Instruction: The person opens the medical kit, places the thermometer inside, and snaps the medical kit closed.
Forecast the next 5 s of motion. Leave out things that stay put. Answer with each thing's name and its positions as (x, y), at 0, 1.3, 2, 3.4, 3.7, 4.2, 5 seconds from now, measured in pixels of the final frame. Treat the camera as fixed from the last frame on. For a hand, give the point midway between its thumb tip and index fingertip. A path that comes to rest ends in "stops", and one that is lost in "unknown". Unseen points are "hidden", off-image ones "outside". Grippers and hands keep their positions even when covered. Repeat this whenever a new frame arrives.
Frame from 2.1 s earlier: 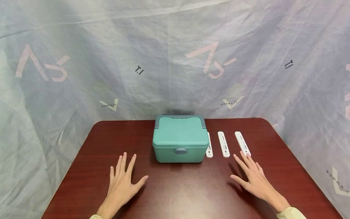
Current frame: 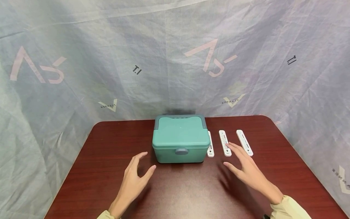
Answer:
left hand: (151, 159) (163, 158) (170, 157) (178, 153) stops
right hand: (226, 154) (214, 147) (206, 142) (199, 142) stops

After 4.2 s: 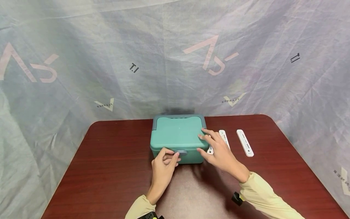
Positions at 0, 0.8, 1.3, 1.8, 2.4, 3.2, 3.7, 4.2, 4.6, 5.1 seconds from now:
left hand: (178, 154) (178, 155) (178, 154) (177, 155) (178, 159) (178, 160) (178, 161) (178, 162) (178, 162) (172, 161)

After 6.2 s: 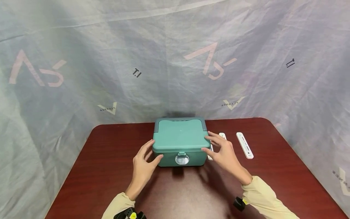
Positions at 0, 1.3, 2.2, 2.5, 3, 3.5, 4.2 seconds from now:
left hand: (159, 148) (159, 141) (158, 136) (158, 135) (157, 131) (157, 129) (157, 125)
right hand: (204, 144) (205, 138) (206, 134) (206, 132) (205, 128) (205, 127) (205, 123)

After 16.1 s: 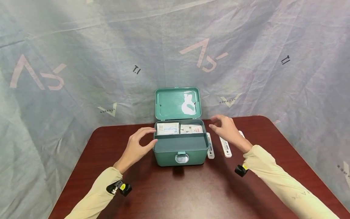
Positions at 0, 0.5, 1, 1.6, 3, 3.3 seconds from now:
left hand: (156, 136) (159, 143) (163, 150) (162, 153) stops
right hand: (211, 123) (213, 128) (214, 132) (214, 136) (213, 147) (212, 148)

